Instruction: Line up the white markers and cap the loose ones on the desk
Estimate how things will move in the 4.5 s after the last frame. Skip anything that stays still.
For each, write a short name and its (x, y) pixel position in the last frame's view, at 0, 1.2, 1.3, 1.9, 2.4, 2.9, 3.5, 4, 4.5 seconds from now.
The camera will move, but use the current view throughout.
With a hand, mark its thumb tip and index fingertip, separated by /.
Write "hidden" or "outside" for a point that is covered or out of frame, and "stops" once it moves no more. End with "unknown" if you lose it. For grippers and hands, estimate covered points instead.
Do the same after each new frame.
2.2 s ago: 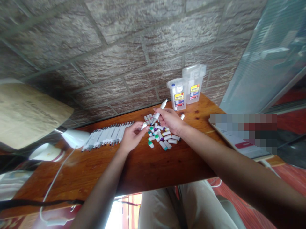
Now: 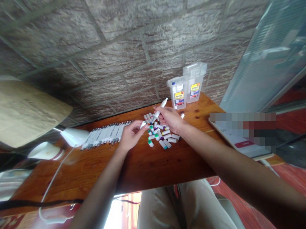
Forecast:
white marker: (160, 109) (158, 111) (158, 111) (157, 112) (157, 113) (156, 113) (154, 114) (153, 117) (155, 115)
white marker cap with green end: (143, 124) (144, 125) (144, 125) (145, 126) (146, 128) stops
left hand: (148, 127)/(147, 125) (149, 128)/(147, 126) (149, 129)/(147, 126) (149, 129)/(148, 127) (150, 130)/(150, 128) stops
right hand: (152, 106)/(158, 113) (151, 110)/(157, 116) (151, 110)/(157, 117) (149, 111)/(158, 117) (148, 111)/(155, 118) (149, 113)/(154, 120) (149, 114)/(152, 122) (146, 117)/(150, 124) (149, 114)/(156, 119)

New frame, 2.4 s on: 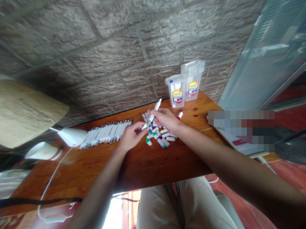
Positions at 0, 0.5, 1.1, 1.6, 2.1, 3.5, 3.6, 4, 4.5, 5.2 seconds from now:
white marker: (154, 111) (154, 112) (152, 113) (151, 116) (153, 114) (153, 114) (153, 114) (154, 113) (151, 117) (152, 116)
right hand: (146, 110)/(153, 117) (147, 112)/(153, 119) (146, 113)/(150, 121) (144, 116)/(148, 123) (147, 113)/(154, 118) (146, 113)/(152, 118) (146, 113)/(152, 118) (147, 112)/(152, 118) (143, 116)/(149, 122) (143, 115)/(148, 121)

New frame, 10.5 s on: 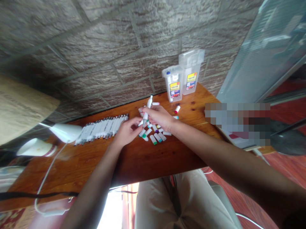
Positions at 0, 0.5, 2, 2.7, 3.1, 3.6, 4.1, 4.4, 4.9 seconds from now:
white marker: (148, 109) (147, 110) (145, 112) (144, 115) (144, 115) (142, 118) (142, 118) (143, 116) (145, 112)
left hand: (144, 126)/(145, 123) (145, 126)/(145, 123) (144, 127)/(145, 123) (143, 128)/(144, 125) (142, 128)/(144, 126) (140, 129)/(140, 129) (139, 129)/(141, 129) (140, 128)/(142, 126) (144, 127)/(144, 124)
right hand: (140, 108)/(144, 115) (140, 109)/(143, 115) (138, 113)/(144, 121) (136, 115)/(139, 122) (136, 115)/(140, 122) (135, 119)/(143, 126) (135, 120)/(144, 126) (136, 119)/(142, 125) (136, 112)/(143, 117)

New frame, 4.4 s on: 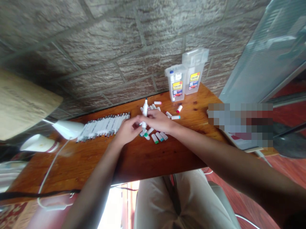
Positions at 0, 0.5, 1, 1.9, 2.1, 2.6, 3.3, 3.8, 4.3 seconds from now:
white marker: (145, 114) (147, 111) (151, 108) (155, 97) (157, 97) (147, 110) (157, 97) stops
white marker cap with green end: hidden (142, 122) (138, 116) (138, 119) (139, 119) (137, 116) (136, 115) (130, 111) (129, 112)
left hand: (142, 126)/(144, 124) (146, 125)/(146, 123) (142, 118)/(143, 120) (143, 121)/(141, 119) (143, 121)/(141, 120) (141, 119)/(142, 118) (140, 118)/(139, 118) (135, 114)/(138, 113) (133, 113)/(132, 109)
right hand: (138, 117)/(143, 123) (138, 110)/(145, 116) (143, 100)/(149, 109) (146, 97)/(153, 108) (147, 93)/(154, 107) (139, 108)/(145, 116) (149, 92)/(150, 104) stops

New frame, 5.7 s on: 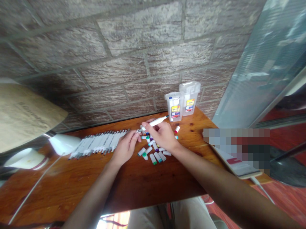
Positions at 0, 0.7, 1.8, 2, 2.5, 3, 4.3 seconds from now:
white marker: (154, 123) (160, 121) (160, 120) (159, 121) (157, 123) (160, 121) (154, 125)
left hand: (138, 136)/(140, 140) (137, 135)/(139, 139) (139, 136)/(139, 134) (140, 136)/(142, 133) (142, 138)/(142, 134) (143, 140)/(144, 135) (143, 141)/(143, 136)
right hand: (145, 124)/(144, 127) (149, 119)/(148, 124) (149, 119)/(150, 128) (149, 120)/(150, 128) (147, 121)/(149, 130) (149, 120)/(148, 122) (144, 128)/(143, 129)

